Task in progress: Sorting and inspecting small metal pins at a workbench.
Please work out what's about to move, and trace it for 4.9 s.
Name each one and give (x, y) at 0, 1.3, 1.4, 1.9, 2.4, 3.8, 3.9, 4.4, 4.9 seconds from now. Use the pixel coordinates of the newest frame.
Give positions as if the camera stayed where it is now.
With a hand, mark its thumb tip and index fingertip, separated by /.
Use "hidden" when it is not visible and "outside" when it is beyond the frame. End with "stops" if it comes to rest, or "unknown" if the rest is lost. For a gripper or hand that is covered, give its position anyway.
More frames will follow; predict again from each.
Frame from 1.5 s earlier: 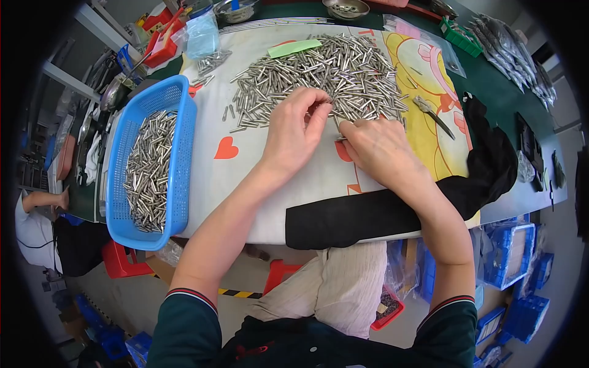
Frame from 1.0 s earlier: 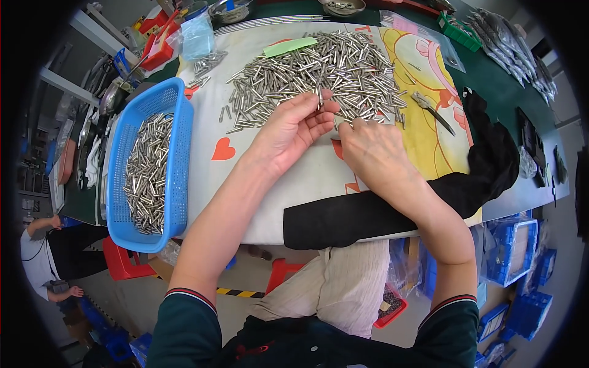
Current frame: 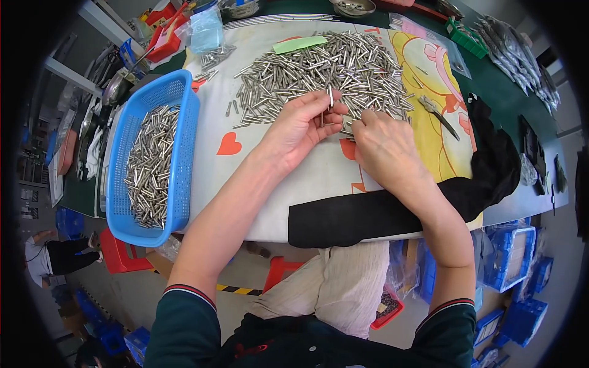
bunch of small metal pins: (329, 101) (326, 101) (326, 101) (342, 109) (342, 109) (342, 108) (341, 105) (343, 102) (336, 108)
left hand: (324, 95)/(336, 95) (320, 96)/(333, 95) (320, 96)/(331, 96) (336, 105)/(343, 109) (335, 106)/(343, 108) (336, 108)/(343, 107) (336, 106)/(343, 103) (334, 102)/(343, 98) (330, 106)/(344, 108)
right hand: (361, 140)/(361, 139) (347, 125)/(351, 121) (344, 127)/(348, 122) (344, 118)/(349, 118) (344, 119)/(348, 120) (345, 117)/(349, 118) (344, 115)/(349, 113) (343, 112)/(349, 105) (344, 113)/(353, 111)

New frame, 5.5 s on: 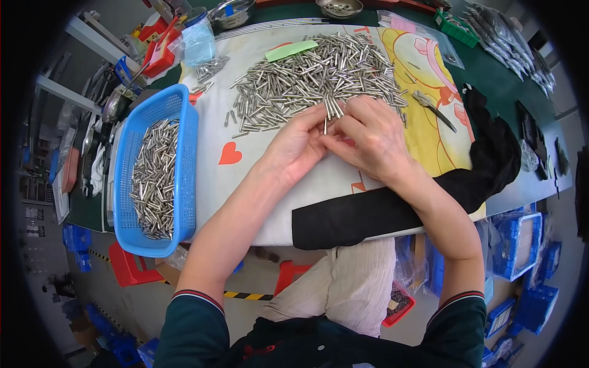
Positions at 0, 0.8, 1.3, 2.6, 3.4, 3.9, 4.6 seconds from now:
bunch of small metal pins: (331, 111) (328, 119) (331, 120) (328, 122) (325, 121) (324, 121) (311, 121)
left hand: (324, 107)/(336, 104) (319, 109)/(332, 107) (325, 103)/(337, 107) (331, 118)/(344, 114) (323, 112)/(338, 112) (321, 114)/(335, 113) (303, 106)/(315, 105)
right hand: (330, 137)/(342, 132) (338, 119)/(339, 115) (338, 117)/(340, 116) (354, 94)/(358, 105) (362, 87)/(369, 93) (362, 88)/(367, 94) (354, 99)/(359, 100)

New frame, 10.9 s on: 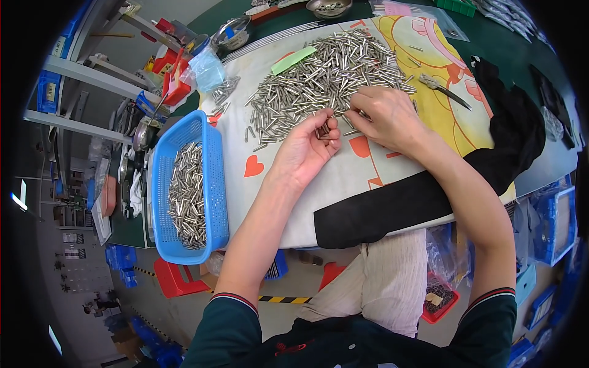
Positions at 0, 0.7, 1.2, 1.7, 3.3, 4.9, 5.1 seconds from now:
right hand: (351, 113)/(358, 110) (344, 122)/(360, 121) (343, 124)/(359, 121) (344, 123)/(358, 121) (349, 125)/(359, 120) (349, 126)/(359, 119) unknown

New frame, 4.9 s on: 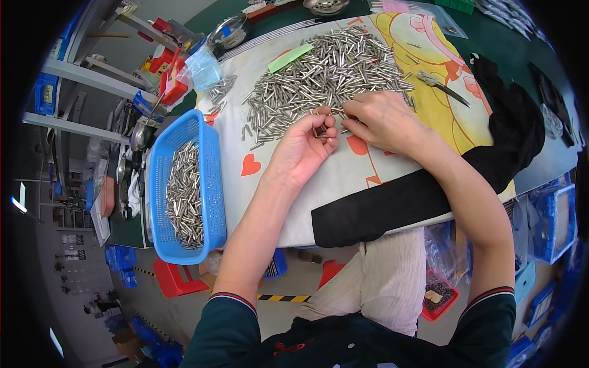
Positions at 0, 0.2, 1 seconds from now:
bunch of small metal pins: (319, 130) (320, 129) (330, 121)
left hand: (318, 116)/(323, 110) (317, 114)/(323, 110) (336, 120)/(344, 114)

